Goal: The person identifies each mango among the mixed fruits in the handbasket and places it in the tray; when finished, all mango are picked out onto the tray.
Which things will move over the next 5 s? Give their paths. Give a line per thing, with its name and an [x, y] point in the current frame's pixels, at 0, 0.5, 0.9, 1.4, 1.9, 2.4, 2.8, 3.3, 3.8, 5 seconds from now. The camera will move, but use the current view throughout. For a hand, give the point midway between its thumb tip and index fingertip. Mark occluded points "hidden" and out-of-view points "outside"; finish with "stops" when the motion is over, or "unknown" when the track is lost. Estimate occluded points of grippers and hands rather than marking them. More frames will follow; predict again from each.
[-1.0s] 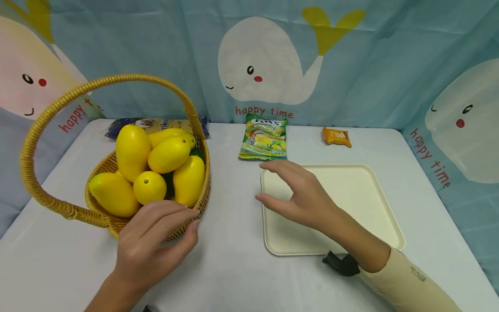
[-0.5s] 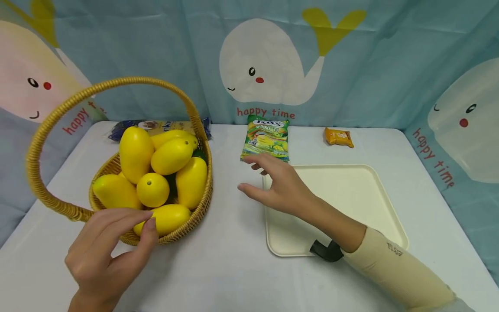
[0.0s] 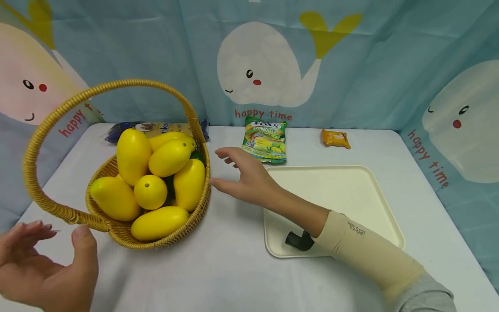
yellow mango: [170, 158] [170, 158] [168, 158] [163, 156] [168, 157] [190, 152] [230, 165] [252, 166] [271, 167] [276, 167]
left hand: [46, 227] [80, 213] [87, 216] stops
right hand: [207, 167] [180, 164] [168, 159] [162, 156] [168, 154] [191, 144] [224, 148] [247, 152] [267, 151] [274, 151]

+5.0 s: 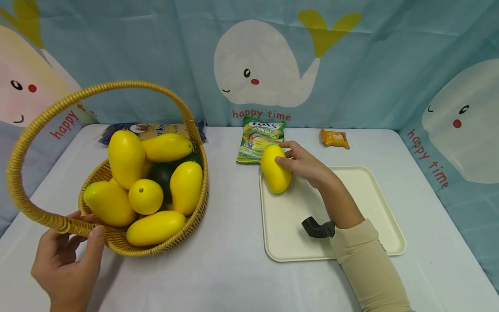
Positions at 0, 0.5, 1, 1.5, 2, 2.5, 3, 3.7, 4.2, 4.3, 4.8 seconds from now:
right hand: [273, 152] [273, 152] [272, 155] [275, 152] [263, 150] [201, 170] [182, 178] [178, 180] stops

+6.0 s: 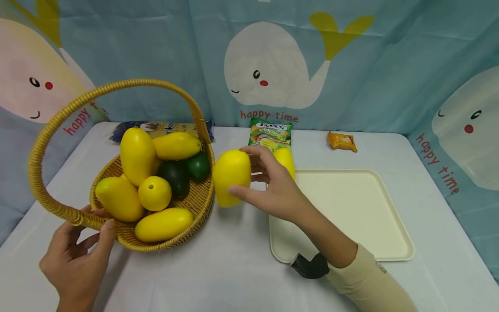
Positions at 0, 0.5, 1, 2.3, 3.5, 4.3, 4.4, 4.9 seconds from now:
yellow mango: [232, 178] [261, 172] [285, 160] [309, 168] [310, 171] stops
right hand: [230, 171] [260, 161] [290, 149] [309, 152] [309, 156] [309, 156] [308, 156] [310, 150]

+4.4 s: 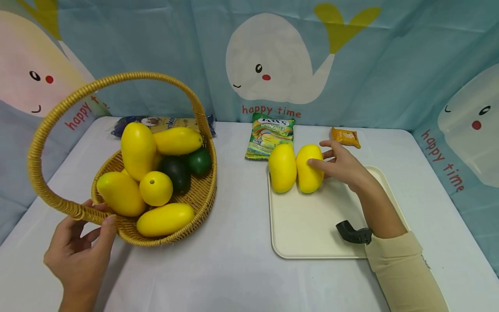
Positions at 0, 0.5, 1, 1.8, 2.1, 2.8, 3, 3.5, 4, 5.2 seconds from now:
yellow mango: [178, 141] [178, 141] [178, 141] [172, 142] [171, 142] [182, 146] [186, 148] [187, 159] [185, 179] [184, 169]
right hand: [311, 152] [313, 146] [262, 144] [172, 143] [173, 140] [174, 143] [177, 141] [178, 145] [170, 176] [181, 166]

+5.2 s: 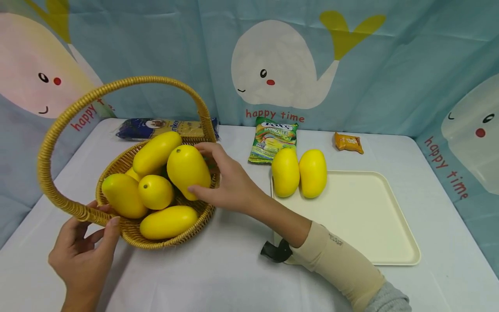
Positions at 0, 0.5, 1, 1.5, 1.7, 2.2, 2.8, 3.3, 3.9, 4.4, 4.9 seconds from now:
yellow mango: [189, 172] [198, 170] [215, 169] [238, 167] [248, 166] [277, 164] [317, 160] [338, 161] [355, 160] [345, 173] [341, 173]
right hand: [186, 168] [198, 162] [216, 160] [240, 158] [251, 158] [280, 156] [321, 148] [342, 147] [359, 145] [350, 157] [344, 158]

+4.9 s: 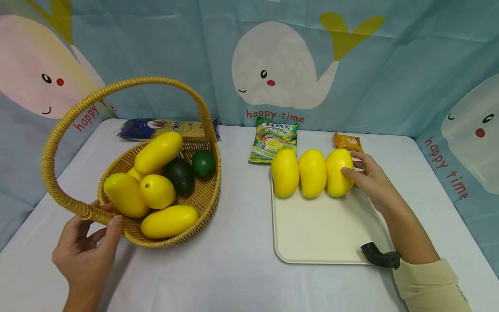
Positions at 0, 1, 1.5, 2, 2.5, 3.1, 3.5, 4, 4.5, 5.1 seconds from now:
yellow mango: [158, 153] [158, 153] [158, 153] [158, 153] [158, 153] [158, 153] [155, 154] [164, 144] [175, 148] [188, 153]
right hand: [344, 158] [345, 158] [347, 157] [352, 154] [299, 158] [182, 161] [146, 142] [152, 137] [168, 138] [183, 138]

